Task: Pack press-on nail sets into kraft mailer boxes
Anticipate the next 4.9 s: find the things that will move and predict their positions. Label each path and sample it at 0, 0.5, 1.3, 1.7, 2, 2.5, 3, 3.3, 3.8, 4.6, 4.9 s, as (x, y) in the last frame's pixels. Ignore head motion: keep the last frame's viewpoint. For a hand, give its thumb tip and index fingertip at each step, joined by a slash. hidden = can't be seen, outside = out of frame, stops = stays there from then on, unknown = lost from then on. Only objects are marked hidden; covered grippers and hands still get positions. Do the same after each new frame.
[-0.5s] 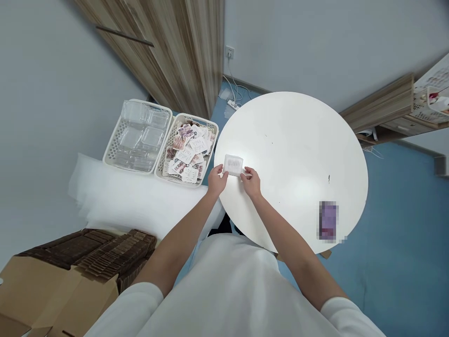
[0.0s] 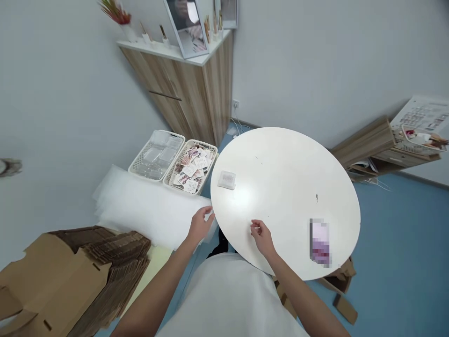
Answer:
kraft cardboard mailer box: (51, 286) (51, 286) (55, 288) (53, 288) (40, 291) (12, 313) (62, 297) (64, 296) (140, 256) (275, 227) (273, 226)
left hand: (213, 215)/(212, 208) (203, 266)/(203, 253) (70, 336)/(68, 325) outside/(73, 331) outside/(56, 335) outside outside outside outside/(84, 305) (248, 239)/(250, 225) (251, 229)/(251, 215)
right hand: (252, 228)/(251, 222) (236, 247)/(233, 246) (99, 277)/(96, 265) (98, 266)/(103, 261) (67, 281)/(82, 266) outside/(36, 273) (84, 300)/(102, 266) (106, 274)/(108, 265) (184, 256)/(182, 233) (305, 256)/(300, 241) (300, 251)/(298, 236)

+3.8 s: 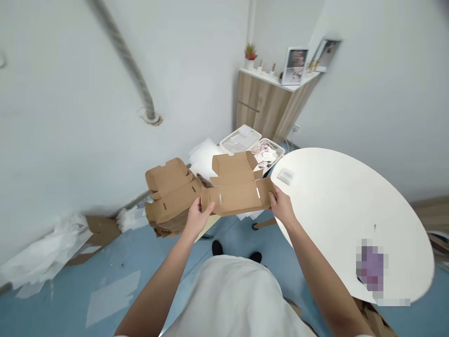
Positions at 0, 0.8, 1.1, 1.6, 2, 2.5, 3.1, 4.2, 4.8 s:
kraft cardboard mailer box: (236, 186) (321, 221) (317, 225) (319, 223) (316, 224) (312, 220) (312, 220) (317, 220) (311, 219)
left hand: (210, 204)/(207, 195) (306, 218)/(308, 209) (305, 216)/(305, 207) (303, 214)/(298, 198) (304, 231)/(311, 227) (302, 226)/(305, 229) (304, 228)/(309, 226) (307, 234)/(321, 213) (294, 215)/(294, 208)
right hand: (271, 194)/(269, 183) (359, 256)/(354, 244) (351, 256)/(349, 244) (342, 250)/(350, 247) (344, 234)/(345, 231) (338, 234)/(338, 222) (336, 244)/(335, 227) (321, 244)/(333, 224) (320, 244)/(332, 224)

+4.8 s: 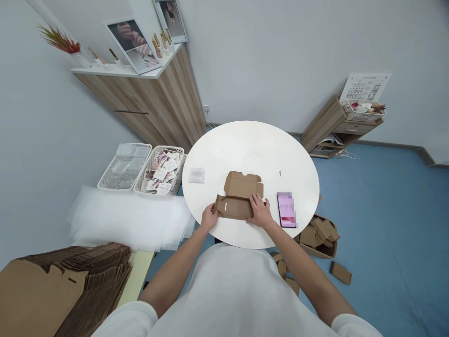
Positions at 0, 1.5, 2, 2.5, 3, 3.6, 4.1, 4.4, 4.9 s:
left hand: (218, 211)/(217, 203) (224, 200)/(222, 201) (226, 206)/(220, 197) (226, 222)/(228, 194) (228, 224)/(230, 197) (233, 225)/(235, 198) (229, 212)/(227, 204) (230, 210)/(230, 208) (232, 207)/(231, 204)
right hand: (248, 221)/(249, 197) (245, 226)/(246, 197) (246, 225)/(244, 199) (245, 224)/(247, 198) (260, 216)/(259, 205) (258, 211)/(259, 207) (260, 214)/(262, 212) (261, 214)/(264, 213) (261, 210)/(264, 210)

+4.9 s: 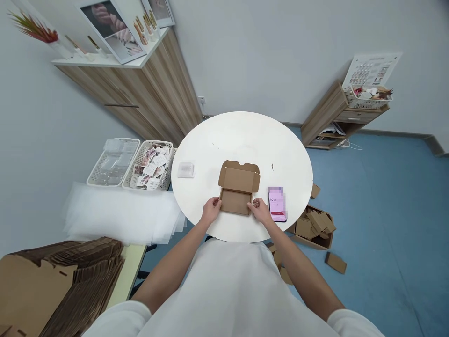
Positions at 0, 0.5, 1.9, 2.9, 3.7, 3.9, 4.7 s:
foam-wrapped press-on nail set: (186, 169) (186, 169) (185, 170) (212, 190) (234, 198) (234, 198) (232, 194)
left hand: (220, 202)/(220, 199) (220, 204)/(221, 199) (184, 172)/(182, 172) (210, 199)/(209, 192) (230, 208)/(230, 203) (229, 208)/(229, 206) (217, 177)/(216, 175)
right hand: (250, 205)/(253, 205) (251, 206)/(251, 203) (192, 173)/(196, 171) (222, 198)/(226, 198) (243, 203)/(241, 201) (243, 204)/(241, 201) (265, 187)/(266, 184)

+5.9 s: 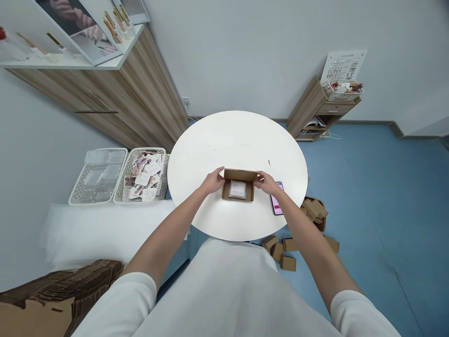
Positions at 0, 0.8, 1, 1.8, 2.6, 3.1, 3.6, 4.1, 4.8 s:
kraft cardboard mailer box: (239, 184) (238, 194) (238, 194) (238, 195) (238, 196) (238, 192) (235, 194) (234, 196) (234, 197)
left hand: (223, 181)/(224, 169) (223, 192)/(224, 189) (224, 194)/(222, 194) (222, 201)/(222, 195) (222, 206)/(226, 195) (223, 188)/(222, 186) (220, 187)/(220, 189) (219, 193)/(220, 188) (218, 202)/(222, 191)
right hand: (256, 184)/(253, 175) (261, 206)/(254, 192) (257, 199)/(255, 196) (250, 209)/(252, 199) (257, 207)/(254, 196) (256, 186)/(253, 187) (252, 188)/(249, 188) (252, 191)/(249, 187) (251, 194)/(250, 189)

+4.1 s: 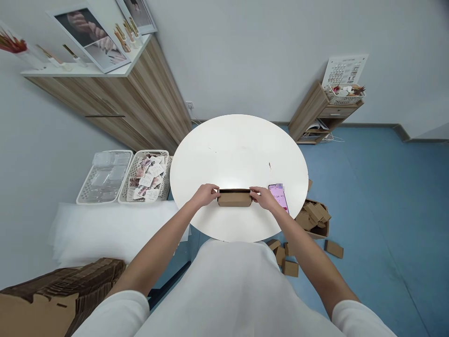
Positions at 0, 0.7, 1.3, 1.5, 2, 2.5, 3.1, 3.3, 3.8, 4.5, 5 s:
kraft cardboard mailer box: (234, 198) (234, 199) (235, 200) (235, 201) (237, 203) (236, 208) (236, 210) (237, 210) (279, 212) (368, 230) hidden
left hand: (219, 195)/(220, 190) (218, 204)/(223, 193) (219, 195)/(218, 194) (221, 200)/(221, 197) (224, 214)/(223, 205) (227, 213)/(221, 206) (223, 211)/(221, 206) (224, 212)/(223, 206) (267, 213)/(264, 198) (354, 241)/(352, 225) (286, 227)/(284, 218)
right hand: (252, 193)/(249, 189) (250, 196)/(250, 191) (251, 195)/(251, 192) (251, 201)/(251, 196) (249, 213)/(252, 207) (246, 214)/(254, 208) (252, 219)/(255, 213) (251, 219)/(252, 213) (295, 225)/(296, 222) (370, 259)/(374, 256) (314, 235)/(312, 227)

